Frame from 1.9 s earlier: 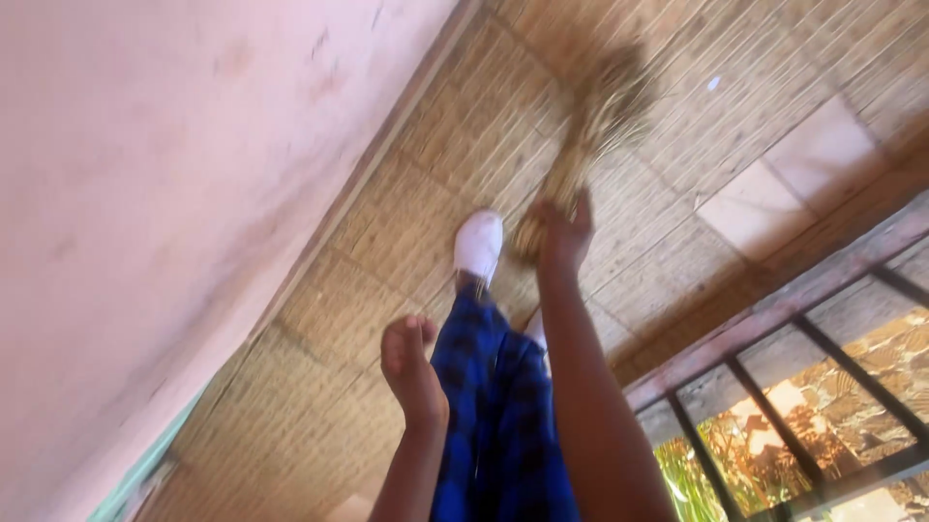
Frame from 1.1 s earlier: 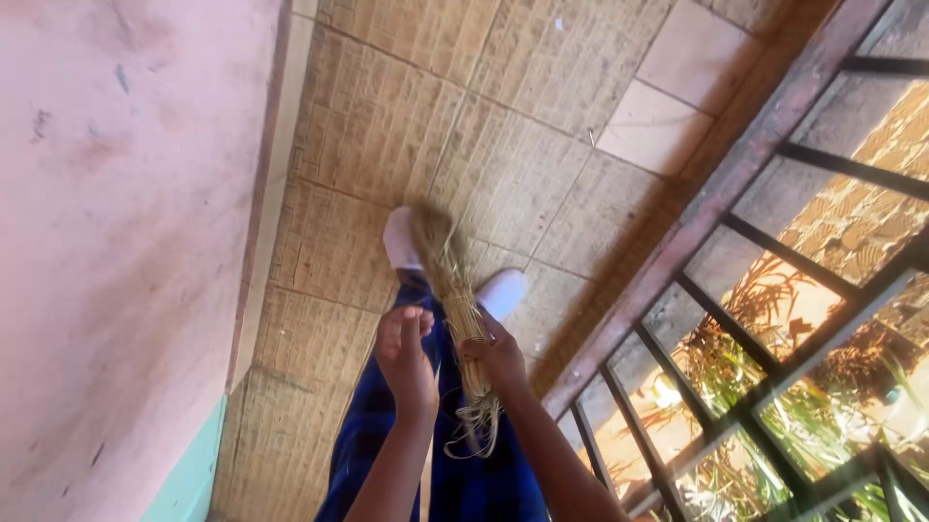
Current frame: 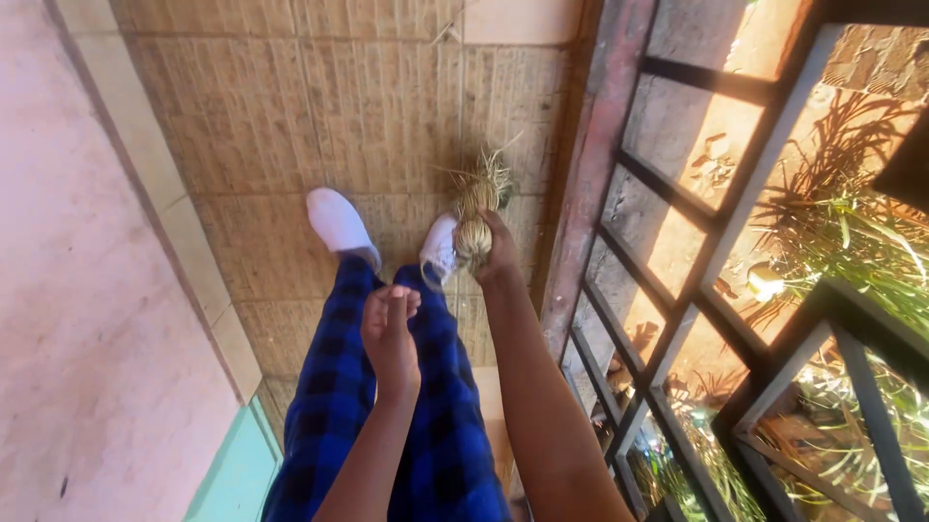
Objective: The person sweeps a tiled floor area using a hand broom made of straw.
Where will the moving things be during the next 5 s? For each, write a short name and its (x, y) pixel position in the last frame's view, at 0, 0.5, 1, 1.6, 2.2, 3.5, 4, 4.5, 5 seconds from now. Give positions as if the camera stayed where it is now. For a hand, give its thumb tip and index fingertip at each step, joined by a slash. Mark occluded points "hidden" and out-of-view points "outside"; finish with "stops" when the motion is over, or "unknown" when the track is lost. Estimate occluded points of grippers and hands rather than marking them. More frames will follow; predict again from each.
straw hand broom: (478, 215) (513, 302) (522, 206) (529, 144) (486, 269) (536, 282) (557, 203) (521, 345) (519, 206)
left hand: (399, 293)/(406, 294) (436, 283)/(442, 284) (442, 272)/(447, 276) (437, 269)/(444, 275) (431, 260)/(436, 263) (445, 260)/(450, 265) (449, 267)/(452, 270) (453, 259)/(456, 263) (445, 264)/(447, 266)
right hand: (486, 211)/(473, 215) (520, 321)/(509, 316) (509, 265)/(521, 246) (526, 170)/(527, 159) (497, 259)/(480, 259) (522, 342)/(523, 332) (527, 240)/(542, 221) (519, 342)/(508, 340) (501, 301)/(529, 258)

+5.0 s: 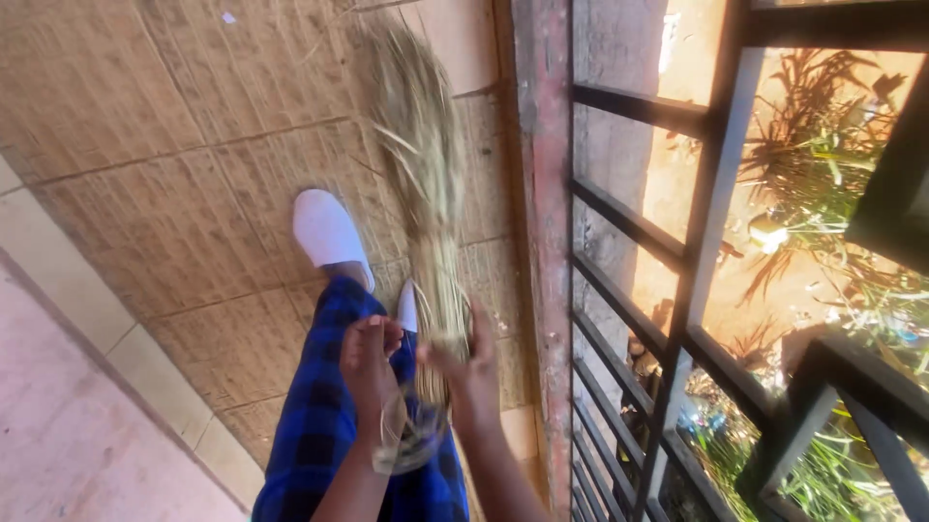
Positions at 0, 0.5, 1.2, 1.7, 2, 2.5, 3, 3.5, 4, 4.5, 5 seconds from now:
straw hand broom: (433, 239) (524, 354) (492, 401) (451, 322) (478, 423) (417, 294) (520, 410) (521, 310) (540, 414) (508, 350) (545, 325)
left hand: (373, 316)/(379, 317) (395, 338)/(401, 340) (388, 349)/(396, 350) (376, 374)/(384, 378) (367, 378)/(373, 381) (359, 405)/(361, 404) (400, 407)/(401, 409) (451, 403)/(452, 407) (432, 395)/(431, 396) (437, 397)/(435, 400) (426, 385)/(426, 386)
right hand: (427, 352)/(461, 293) (521, 365)/(524, 353) (507, 393)/(490, 395) (458, 392)/(470, 372) (494, 426)/(482, 423) (417, 315)/(409, 319) (518, 421)/(509, 418) (522, 371)/(515, 360) (539, 416)/(531, 411) (501, 400)/(497, 382) (529, 365)/(524, 347)

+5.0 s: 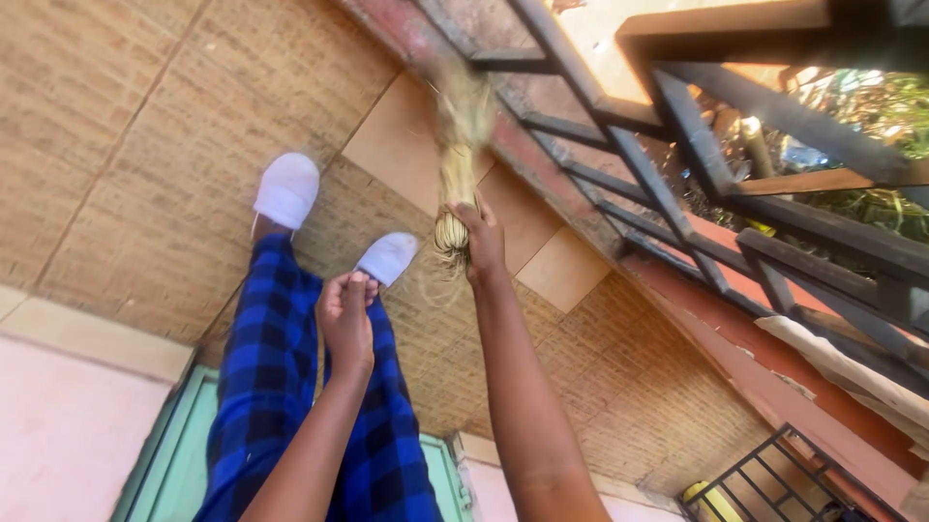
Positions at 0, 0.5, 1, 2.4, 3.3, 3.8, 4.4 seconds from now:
straw hand broom: (459, 157) (509, 252) (343, 162) (361, 158) (382, 154) (353, 180) (385, 239)
left hand: (356, 274)/(362, 276) (347, 271)/(355, 275) (350, 280)/(358, 284) (351, 257)/(361, 260) (358, 248)/(368, 249) (312, 245)/(324, 247) (250, 253)/(263, 252)
right hand: (458, 206)/(456, 191) (510, 251)/(509, 247) (401, 223)/(398, 203) (419, 216)/(415, 194) (426, 236)/(429, 220) (375, 196)/(369, 210) (396, 215)/(381, 225)

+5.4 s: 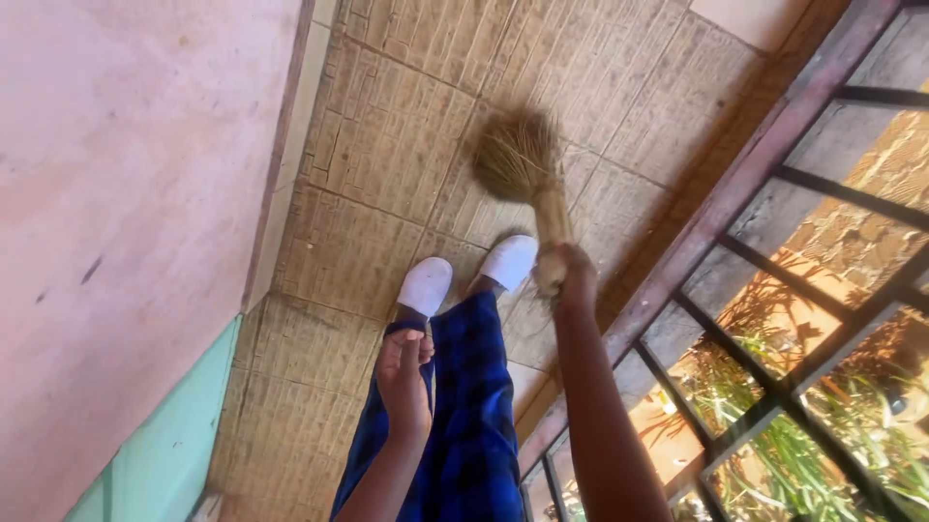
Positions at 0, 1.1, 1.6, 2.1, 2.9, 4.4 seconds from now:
straw hand broom: (543, 191) (492, 270) (525, 171) (519, 110) outside (675, 28)
left hand: (415, 336)/(421, 338) (468, 336)/(473, 335) (421, 273)/(426, 275) (435, 187)/(441, 190) (441, 161)/(446, 162) (497, 133)/(505, 154)
right hand: (565, 246)/(555, 247) (504, 293)/(499, 295) (494, 242)/(498, 239) (527, 179)/(521, 181) (480, 50)/(487, 58) (658, 85)/(674, 79)

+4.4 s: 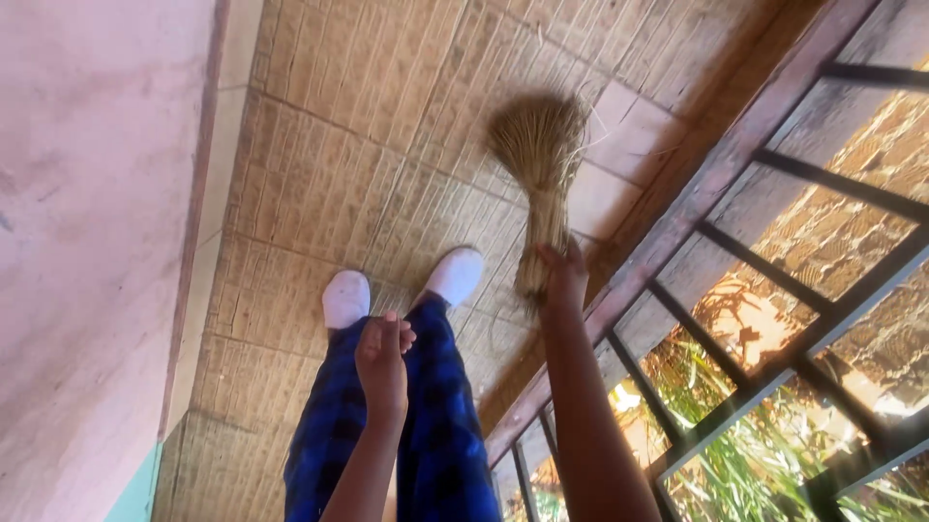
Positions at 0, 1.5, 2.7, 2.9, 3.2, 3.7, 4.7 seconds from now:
straw hand broom: (546, 191) (364, 230) (503, 231) (440, 207) (517, 261) (318, 137) (456, 161)
left hand: (393, 315)/(404, 328) (346, 303)/(354, 304) (359, 280)/(365, 281) (372, 266)/(377, 271) (382, 292)/(387, 294) (285, 285)/(296, 287) (251, 265)/(266, 269)
right hand: (534, 247)/(553, 228) (385, 277)/(398, 253) (476, 292)/(500, 275) (462, 272)/(476, 251) (495, 303)/(506, 287) (346, 189)/(365, 167) (455, 209)/(455, 225)

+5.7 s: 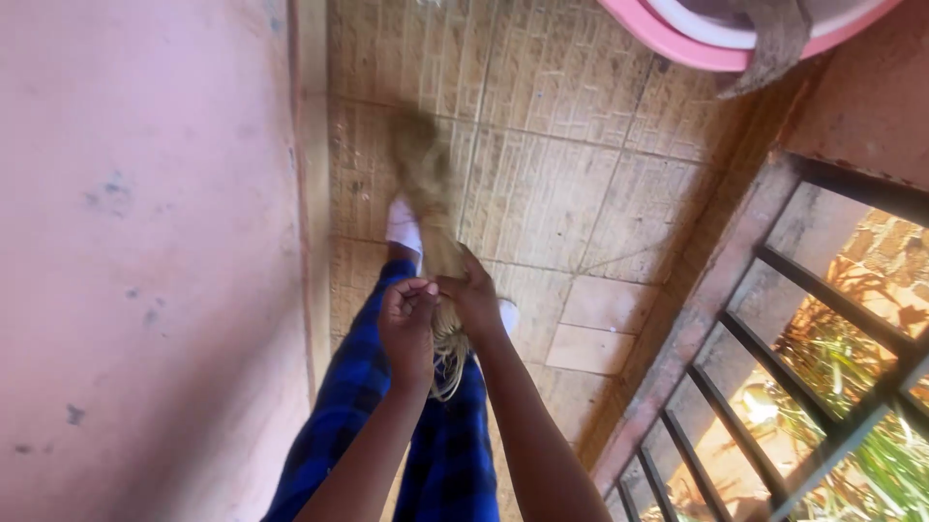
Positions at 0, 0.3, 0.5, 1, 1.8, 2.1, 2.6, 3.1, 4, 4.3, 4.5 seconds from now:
straw hand broom: (434, 225) (412, 149) (454, 148) (483, 103) (520, 174) (580, 236) (639, 237) (680, 285) (638, 410) (622, 400) (652, 401)
left hand: (431, 288)/(422, 283) (381, 257)/(374, 253) (381, 245)/(373, 243) (384, 232)/(375, 227) (458, 259)/(450, 252) (474, 282)/(465, 275) (518, 325)/(510, 318) (553, 391)/(544, 382) (564, 451)/(558, 443) stops
right hand: (440, 280)/(456, 246) (428, 210)/(443, 191) (438, 200)/(468, 185) (458, 136)/(485, 141) (512, 227)/(524, 220) (556, 272)/(549, 277) (618, 269)/(605, 263) (661, 323)/(652, 313) (626, 437)/(613, 425) (612, 442)/(594, 426) (643, 429)/(631, 410)

